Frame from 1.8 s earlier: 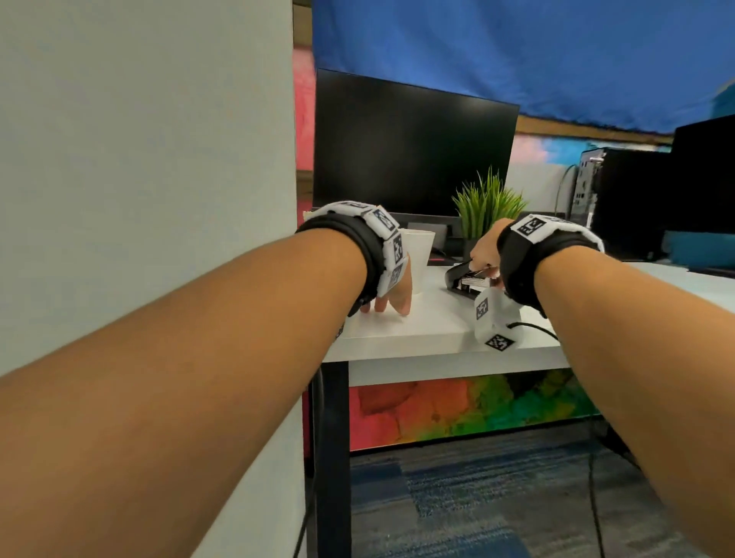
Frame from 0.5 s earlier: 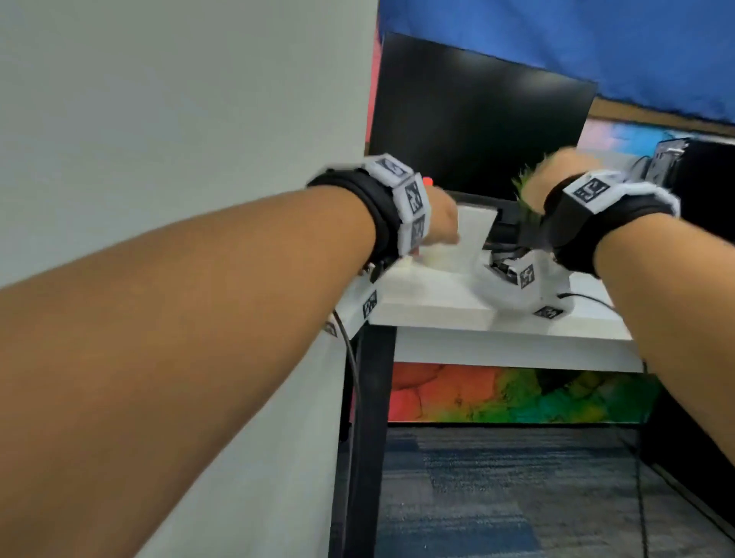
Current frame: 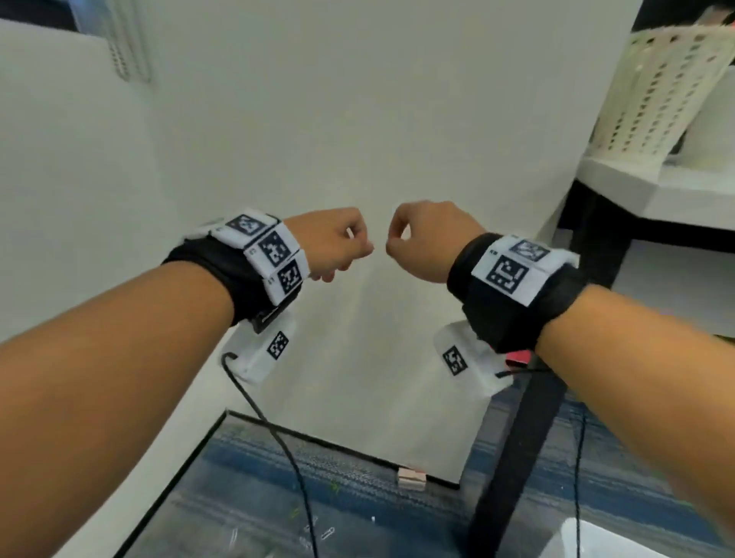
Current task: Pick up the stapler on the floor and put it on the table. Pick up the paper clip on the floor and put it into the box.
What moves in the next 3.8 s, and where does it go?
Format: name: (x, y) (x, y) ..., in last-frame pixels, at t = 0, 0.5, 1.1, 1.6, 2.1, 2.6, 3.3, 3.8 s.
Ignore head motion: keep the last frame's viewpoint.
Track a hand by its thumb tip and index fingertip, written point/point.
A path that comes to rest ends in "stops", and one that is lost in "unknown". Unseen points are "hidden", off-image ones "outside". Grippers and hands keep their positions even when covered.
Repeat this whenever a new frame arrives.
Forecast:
small cardboard paper clip box: (411, 479) (411, 479) (406, 477) (407, 500) outside outside outside outside
left hand: (379, 239)/(370, 245) (263, 479)/(262, 486) outside outside outside outside outside outside
right hand: (391, 232)/(390, 232) (387, 468)/(386, 459) (412, 499)/(407, 467) (407, 524)/(415, 496) outside outside outside outside

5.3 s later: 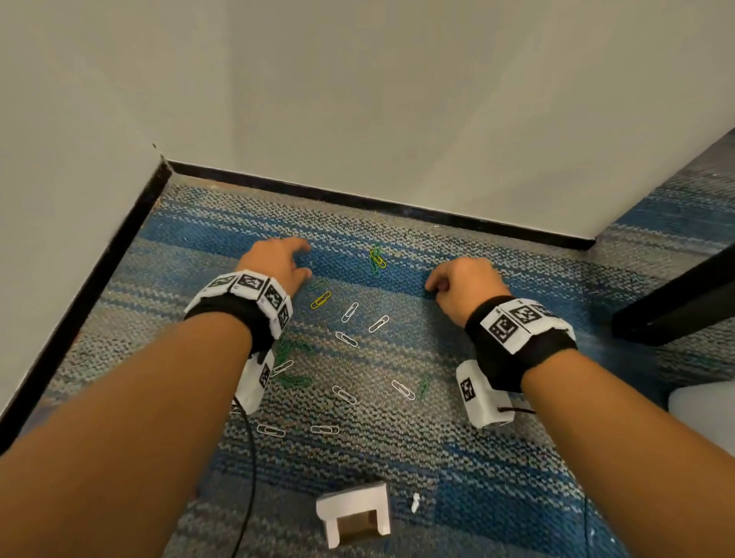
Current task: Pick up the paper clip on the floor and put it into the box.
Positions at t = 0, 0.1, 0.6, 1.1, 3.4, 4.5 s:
left hand: (309, 268)/(308, 245) (317, 266)/(314, 242) (306, 257)/(302, 261) (325, 134)/(357, 145) unknown
right hand: (446, 291)/(425, 288) (439, 295)/(421, 292) (386, 250)/(393, 242) (452, 162)/(461, 147) unknown

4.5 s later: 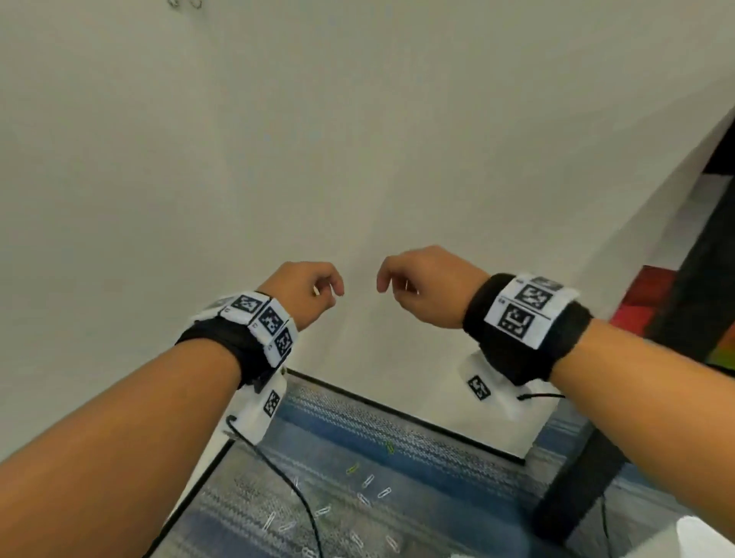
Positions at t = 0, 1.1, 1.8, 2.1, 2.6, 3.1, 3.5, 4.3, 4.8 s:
white paper clip: outside outside (336, 553) (315, 549) (319, 550) hidden hidden hidden hidden
white paper clip: hidden (287, 526) (287, 526) (287, 526) (287, 526) (301, 535) hidden hidden hidden
left hand: (334, 289)/(344, 290) (333, 552)/(335, 539) outside (295, 545)/(300, 553) (316, 551)/(313, 550) (300, 539)/(304, 533) (301, 544)/(281, 548) (280, 526)/(283, 522) (295, 531)/(291, 525)
right hand: (405, 277)/(382, 282) (385, 538)/(374, 525) (405, 548)/(403, 542) (391, 544)/(393, 529) (393, 534)/(391, 525) (357, 543)/(360, 539) (363, 524)/(372, 518) (371, 492)/(370, 497) (378, 497)/(384, 489)

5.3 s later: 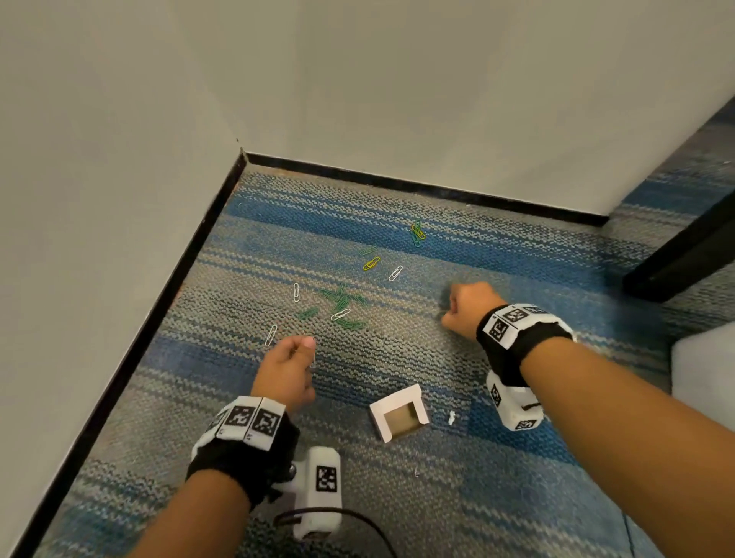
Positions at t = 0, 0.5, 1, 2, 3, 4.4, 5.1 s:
small cardboard paper clip box: (400, 414) (400, 414) (400, 414) (390, 398) (382, 408) stops
left hand: (307, 337)/(308, 353) (367, 428)/(374, 434) (368, 439)/(385, 424) (388, 425)/(362, 378) (288, 346)/(265, 325) (298, 299)/(292, 306) (297, 292)/(293, 297)
right hand: (446, 311)/(452, 303) (476, 347)/(463, 339) (484, 371)/(475, 371) (431, 386)/(415, 384) (485, 385)/(477, 373) (388, 272)/(392, 266) (400, 279)/(411, 270)

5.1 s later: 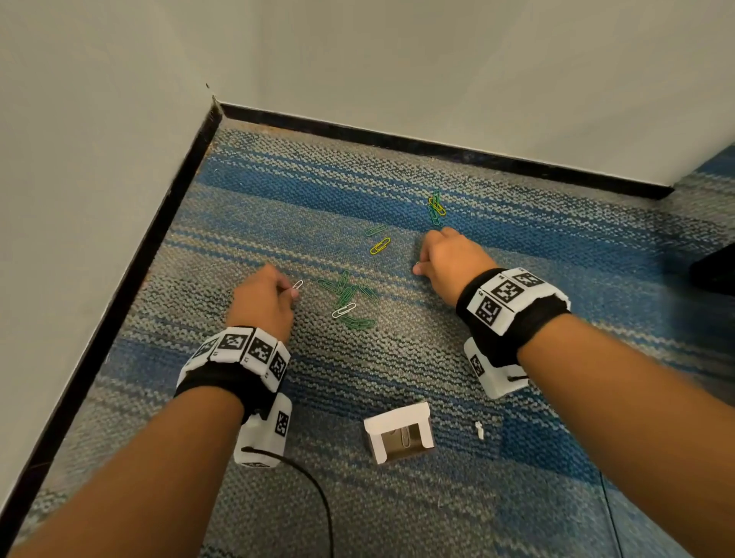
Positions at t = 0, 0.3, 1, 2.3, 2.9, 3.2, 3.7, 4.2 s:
small cardboard paper clip box: (399, 433) (399, 433) (399, 433) (387, 395) (401, 400) (405, 399) (412, 418) (412, 418)
yellow paper clip: (380, 245) (380, 245) (404, 244) hidden hidden hidden hidden hidden
left hand: (290, 282)/(285, 288) (284, 280)/(285, 276) (320, 285)/(322, 290) (392, 446)/(384, 396) (397, 443)/(411, 390) (398, 432)/(411, 400) (330, 367)/(340, 366) (353, 329)/(353, 317)
right hand: (415, 265)/(427, 253) (436, 257)/(421, 246) (401, 249)/(408, 255) (405, 442)/(403, 431) (416, 449)/(389, 433) (417, 433)/(406, 432) (467, 300)/(455, 285) (430, 281)/(416, 271)

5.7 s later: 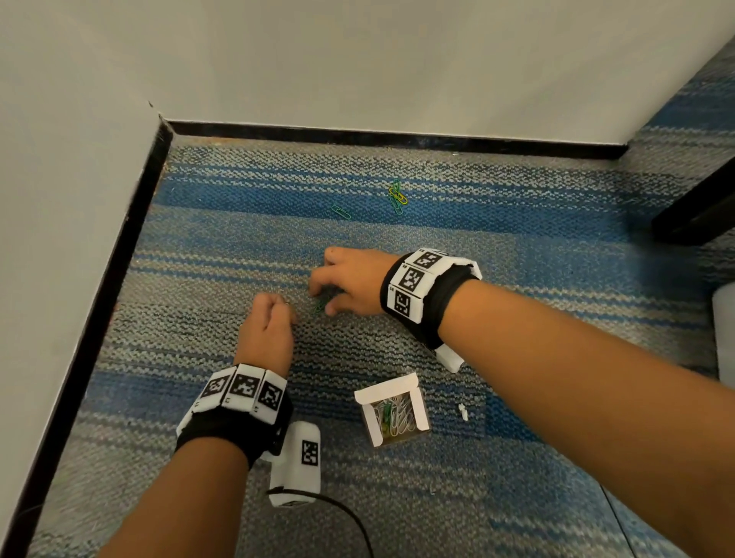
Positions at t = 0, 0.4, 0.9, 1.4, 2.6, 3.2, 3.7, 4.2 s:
bunch of green paper clips: (325, 299) hidden hidden hidden (399, 421) (404, 413) (397, 413) (397, 413)
left hand: (285, 303)/(291, 311) (307, 290)/(309, 295) (316, 305)/(314, 315) (306, 307)/(303, 310) (389, 419)/(412, 402) (391, 419)/(369, 385) (315, 288)/(317, 284) (331, 219)/(337, 204)
right hand: (325, 307)/(316, 292) (353, 288)/(356, 285) (408, 301)/(397, 314) (429, 340)/(424, 345) (430, 424)/(406, 420) (438, 371)/(426, 374) (417, 258)/(408, 239) (392, 204)/(397, 193)

